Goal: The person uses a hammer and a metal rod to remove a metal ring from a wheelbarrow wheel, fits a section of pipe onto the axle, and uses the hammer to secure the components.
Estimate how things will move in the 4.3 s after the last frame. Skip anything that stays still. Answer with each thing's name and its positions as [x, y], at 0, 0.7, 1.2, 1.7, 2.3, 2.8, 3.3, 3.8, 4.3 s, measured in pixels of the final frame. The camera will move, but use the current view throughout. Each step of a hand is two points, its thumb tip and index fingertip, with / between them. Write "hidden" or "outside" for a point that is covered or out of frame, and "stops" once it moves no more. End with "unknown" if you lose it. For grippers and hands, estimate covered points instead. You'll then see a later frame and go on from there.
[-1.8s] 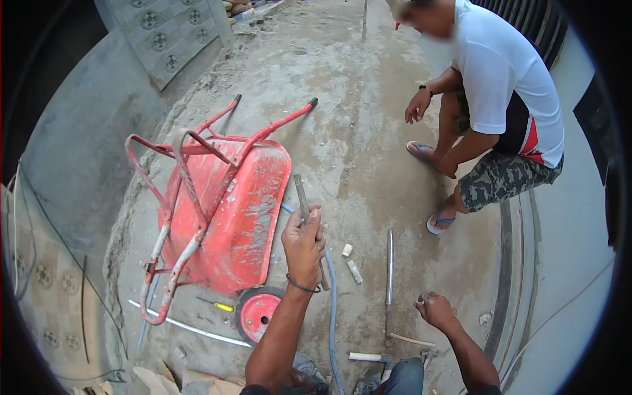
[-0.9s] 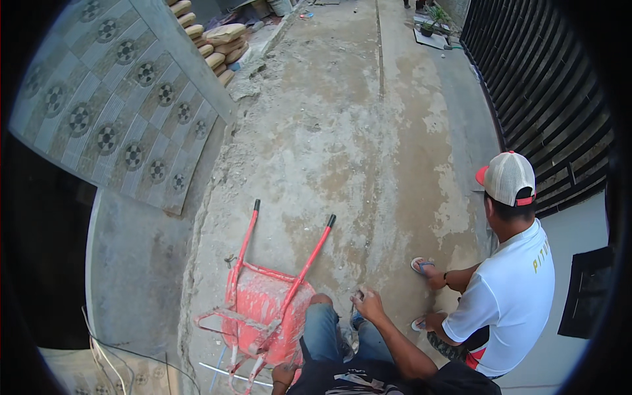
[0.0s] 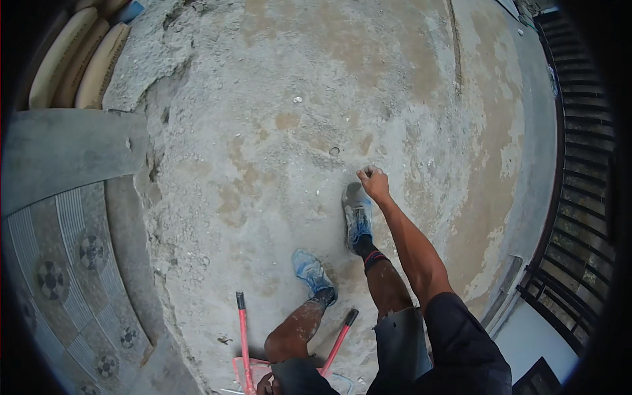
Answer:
small metal ring: [335, 151] [232, 190] hidden hidden hidden outside outside outside outside
left hand: [278, 379]/[267, 372] outside unknown
right hand: [356, 171]/[363, 174] [288, 169]/[280, 133] unknown

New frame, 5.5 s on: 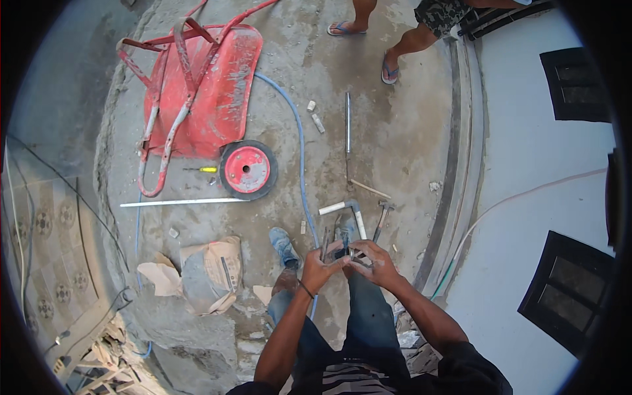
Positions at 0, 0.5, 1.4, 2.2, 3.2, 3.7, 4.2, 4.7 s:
short rusty metal rod: [325, 247] [329, 180] [335, 180] [332, 183] [339, 184] stops
small metal ring: [351, 256] [352, 185] [351, 183] [351, 183] [349, 182] [346, 182] [343, 182] [341, 181]
left hand: [347, 258]/[339, 242] [330, 173]/[337, 178] [338, 180]/[336, 178] [332, 181]/[329, 180] [332, 187]/[337, 181] [331, 186]/[337, 179] [327, 190]/[334, 180] [324, 190]/[333, 180]
right hand: [349, 265]/[348, 248] [352, 191]/[355, 181] [352, 188]/[353, 178] [349, 188]/[352, 179] [347, 188]/[349, 178] [345, 189]/[346, 179] [371, 201]/[380, 196] [376, 212]/[380, 213]

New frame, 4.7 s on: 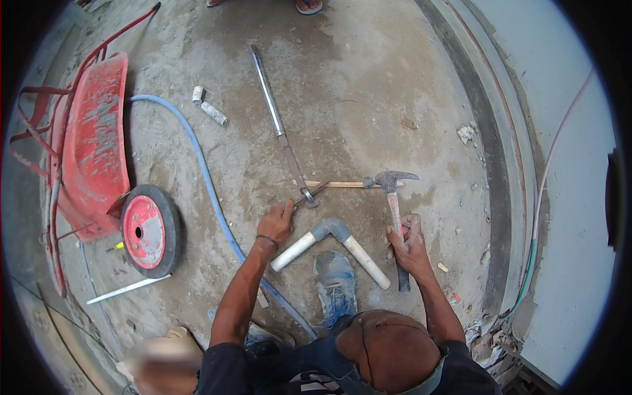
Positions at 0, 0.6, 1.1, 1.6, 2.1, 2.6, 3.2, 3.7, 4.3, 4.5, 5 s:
small metal ring: [308, 196] [310, 194] [307, 193] [312, 192] stops
claw hammer with red and black handle: [397, 222] [346, 212] [365, 184] [390, 203] [387, 190] [380, 197] [380, 197] [380, 197] [380, 197] [384, 195] [352, 208]
left hand: [287, 221]/[291, 199] [288, 217]/[292, 199] [287, 218]/[291, 198] [292, 216]/[295, 197] [300, 210]/[302, 192] [298, 215]/[295, 203] [301, 214]/[296, 207] [305, 211]/[300, 216] [300, 216]/[297, 214] [301, 217]/[296, 214] [295, 217]/[290, 216]
right hand: [387, 228]/[396, 225] [347, 216]/[344, 193] [367, 202]/[371, 171] [361, 212]/[366, 184] [384, 192]/[386, 175] [319, 194]/[319, 186] [317, 194]/[320, 190] [321, 194]/[324, 192] [334, 195]/[340, 184] [378, 204]/[391, 191] [357, 218]/[363, 194]

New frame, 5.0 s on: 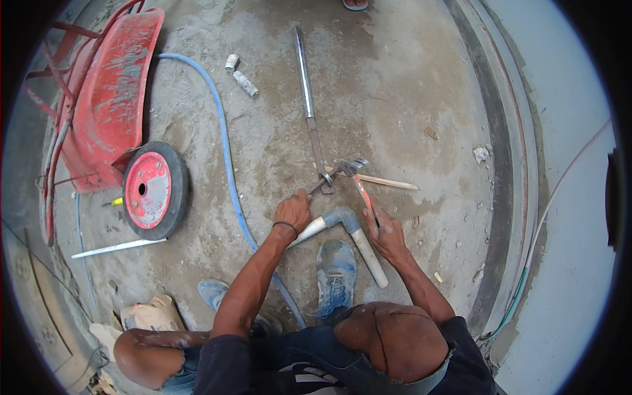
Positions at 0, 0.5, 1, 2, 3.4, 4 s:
short rusty metal rod: [318, 186] [308, 186] [311, 186] [265, 170] [281, 174] [284, 178]
small metal ring: [328, 179] [318, 178] [323, 177] [337, 169] [325, 200] [320, 199]
claw hammer with red and black handle: [366, 199] [380, 176] [390, 176] [399, 177] stops
left hand: [303, 202]/[298, 201] [296, 202]/[291, 200] [305, 198]/[299, 197] [290, 196]/[289, 198] [309, 198]/[312, 193] [305, 193]/[310, 192]
right hand: [366, 211]/[376, 190] [373, 199]/[383, 168] [387, 187]/[394, 166] [346, 178]/[341, 170] [343, 198]/[323, 202] [331, 208]/[330, 201]

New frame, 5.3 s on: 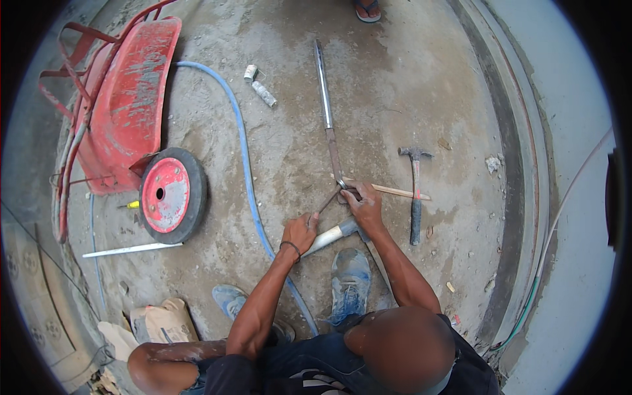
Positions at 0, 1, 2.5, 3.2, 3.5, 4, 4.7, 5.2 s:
short rusty metal rod: [327, 202] [327, 198] [327, 199] [324, 199] [326, 198] [326, 194] [327, 194] [341, 212]
small metal ring: [342, 187] [335, 190] [336, 193] [332, 193] [334, 191] [323, 196] [327, 199] [341, 218]
claw hammer with red and black handle: [417, 190] [417, 190] [415, 188] [390, 202] [376, 212] [372, 206] [421, 204] [418, 203]
left hand: [317, 214]/[309, 224] [322, 203]/[313, 216] [320, 203]/[308, 215] [318, 204]/[306, 215] [322, 205]/[309, 213] [320, 204]/[308, 213] [324, 203]/[329, 212] [332, 228]/[347, 215]
right hand: [344, 193]/[345, 184] [340, 201]/[339, 191] [405, 210]/[419, 200] [390, 227]/[397, 222] [380, 230]/[391, 230] [376, 217]/[386, 217] [411, 207]/[423, 201] [343, 236]/[346, 204]

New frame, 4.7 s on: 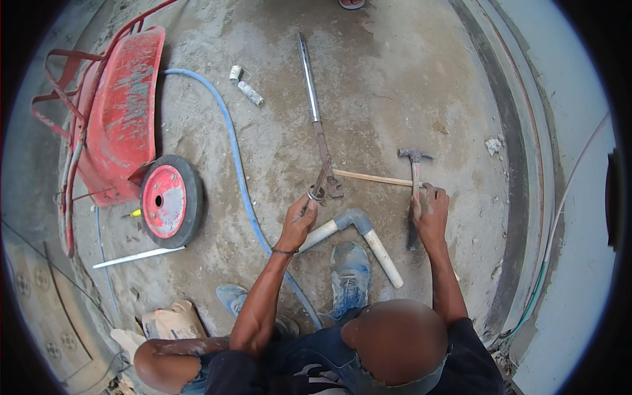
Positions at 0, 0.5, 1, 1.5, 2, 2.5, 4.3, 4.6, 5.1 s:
short rusty metal rod: [316, 189] [327, 207] [326, 209] [327, 201] [325, 196] [327, 188] [319, 191] [318, 190] [324, 189]
small metal ring: [316, 194] [328, 213] [325, 211] [324, 203] [323, 199] [326, 190] [319, 193] stops
left hand: [312, 199]/[320, 207] [317, 225]/[335, 210] [318, 222]/[332, 209] [320, 212]/[329, 217] [319, 207]/[319, 206] [322, 195]/[321, 196] [310, 203]/[309, 206] [309, 202]/[309, 203] [315, 204]/[313, 199]
right hand: [406, 196]/[418, 188] [330, 232]/[332, 198] [329, 229]/[326, 197] [328, 218]/[335, 163] [329, 214]/[340, 159] [328, 200]/[342, 157] [328, 212]/[325, 199] [327, 213]/[323, 200] [330, 210]/[326, 195]

